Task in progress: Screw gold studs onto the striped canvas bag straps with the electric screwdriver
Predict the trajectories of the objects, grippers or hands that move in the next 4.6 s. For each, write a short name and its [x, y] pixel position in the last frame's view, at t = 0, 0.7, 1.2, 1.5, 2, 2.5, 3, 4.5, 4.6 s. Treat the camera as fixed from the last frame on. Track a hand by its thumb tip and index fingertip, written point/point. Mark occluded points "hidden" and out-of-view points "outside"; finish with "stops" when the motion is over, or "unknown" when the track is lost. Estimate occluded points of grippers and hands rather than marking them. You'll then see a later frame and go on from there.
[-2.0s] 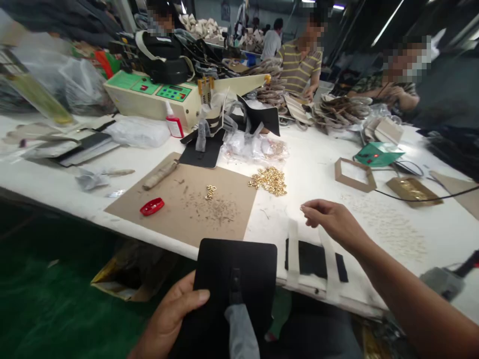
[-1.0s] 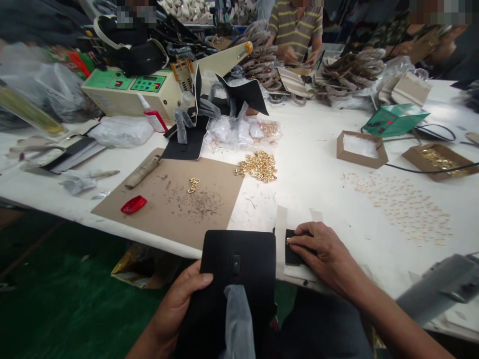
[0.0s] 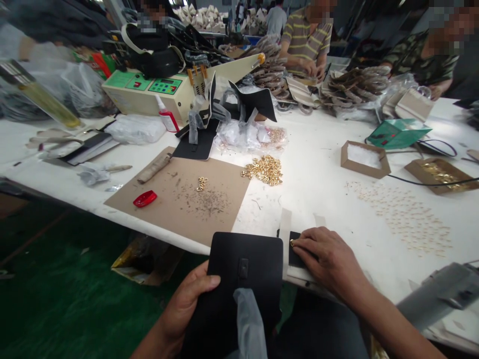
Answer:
black and beige striped bag panel: [241, 294] [242, 296] [244, 319] [253, 334] [210, 331] outside [305, 354] [299, 290] [299, 289]
gold stud: [292, 242] [292, 245] [292, 243] [292, 244] [312, 266] [312, 266] hidden hidden hidden
left hand: [222, 280]/[233, 264] [223, 280]/[236, 264] [219, 305]/[234, 280] [227, 319]/[239, 289] [204, 338]/[191, 270] outside/[233, 311] [296, 305]/[290, 287] [286, 241]/[276, 230] [288, 242]/[281, 211]
right hand: [297, 249]/[293, 247] [295, 249]/[291, 246] [297, 248]/[292, 247] [298, 248]/[291, 247] outside/[344, 354] outside/[262, 326] [323, 302]/[310, 288] [304, 246]/[308, 255] [303, 246]/[308, 255]

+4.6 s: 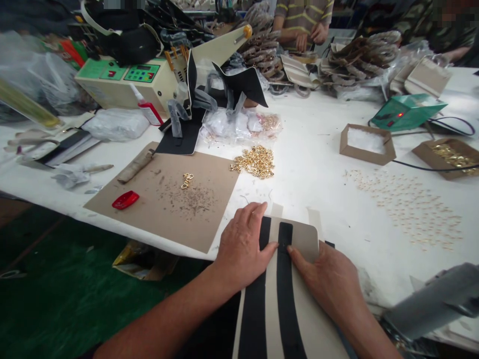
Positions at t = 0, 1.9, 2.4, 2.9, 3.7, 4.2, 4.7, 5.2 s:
black and beige striped bag panel: [286, 293] [282, 301] [284, 300] [283, 298] [284, 299] [286, 309] [286, 306] [284, 298]
gray electric screwdriver: [433, 304] [433, 304] [433, 304] [433, 304] [433, 304] [433, 304] outside [367, 227]
small metal backing plate: hidden hidden hidden [318, 261] [280, 245] stops
left hand: [275, 242]/[268, 209] [288, 259]/[284, 240] stops

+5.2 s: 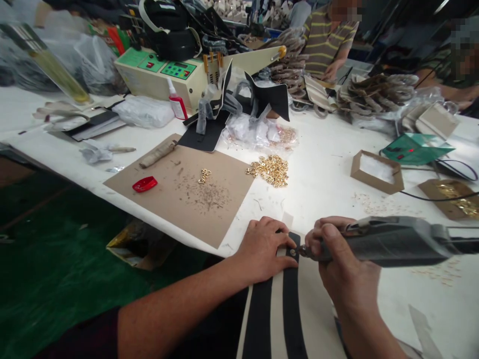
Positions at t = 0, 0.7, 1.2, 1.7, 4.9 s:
black and beige striped bag panel: [290, 302] [291, 303] [291, 302] [292, 302] [296, 246]
gray electric screwdriver: [393, 242] [391, 258] [384, 251] [387, 259] hidden
right hand: [325, 226]/[325, 228] [317, 237]/[319, 253] [313, 240]/[314, 250] [317, 244]/[317, 255] [277, 198]/[294, 176]

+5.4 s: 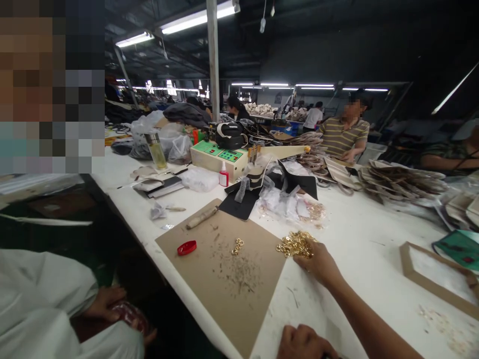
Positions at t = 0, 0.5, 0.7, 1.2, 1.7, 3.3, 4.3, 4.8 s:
gold stud: hidden hidden hidden hidden hidden hidden [239, 246] [275, 257]
pile of gold studs: [298, 243] [278, 231] [288, 235] stops
right hand: [297, 255]/[306, 239] [271, 233]/[277, 219] [312, 243]/[317, 239] [314, 254]/[315, 242] unknown

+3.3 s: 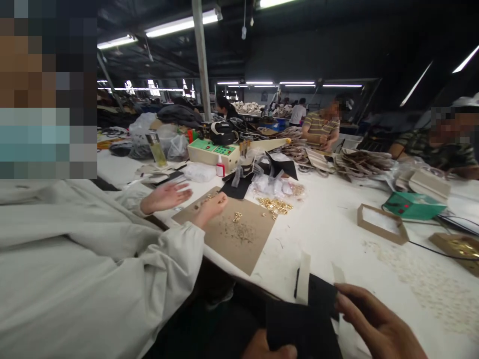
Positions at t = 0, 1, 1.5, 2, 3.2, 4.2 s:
black and beige striped bag panel: [301, 332] hidden hidden outside [323, 354] [324, 352]
gold stud: hidden [237, 217] [263, 215] [317, 272] [313, 280] hidden
left hand: [242, 248]/[251, 253] [163, 178]/[168, 192] [242, 264]/[250, 264] outside outside/[334, 350] [320, 355]/[337, 358]
right hand: [338, 302]/[331, 290] [240, 220]/[241, 219] [264, 224]/[264, 225] [321, 278]/[317, 278] [320, 285]/[314, 283] [319, 284]/[320, 292]

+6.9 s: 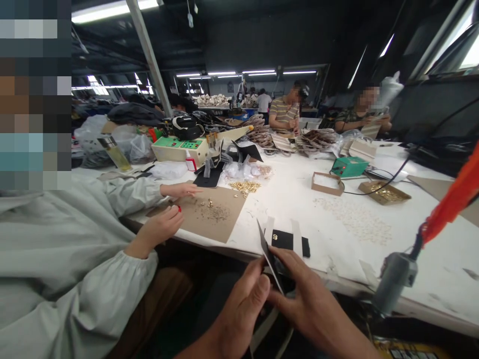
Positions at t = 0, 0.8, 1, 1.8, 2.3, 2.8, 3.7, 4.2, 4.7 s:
black and beige striped bag panel: [271, 274] [275, 293] [272, 276] [275, 268] [274, 263] [273, 266] [273, 253] [273, 267] [272, 267]
small metal backing plate: hidden hidden [271, 305] [277, 292] [276, 289] [275, 290] [273, 288] stops
left hand: [266, 276]/[274, 255] [273, 267]/[278, 258] [271, 242]/[270, 237] [270, 232]/[265, 223] [270, 232]/[263, 217] [275, 234]/[272, 220] [274, 234]/[274, 229] [276, 239]/[274, 232] [277, 238]/[274, 232]
right hand: [267, 288]/[267, 251] [286, 264]/[286, 255] [283, 239]/[284, 241] [281, 231]/[284, 235] [280, 230]/[284, 232] [281, 231]/[284, 233] [355, 233]/[357, 234] unknown

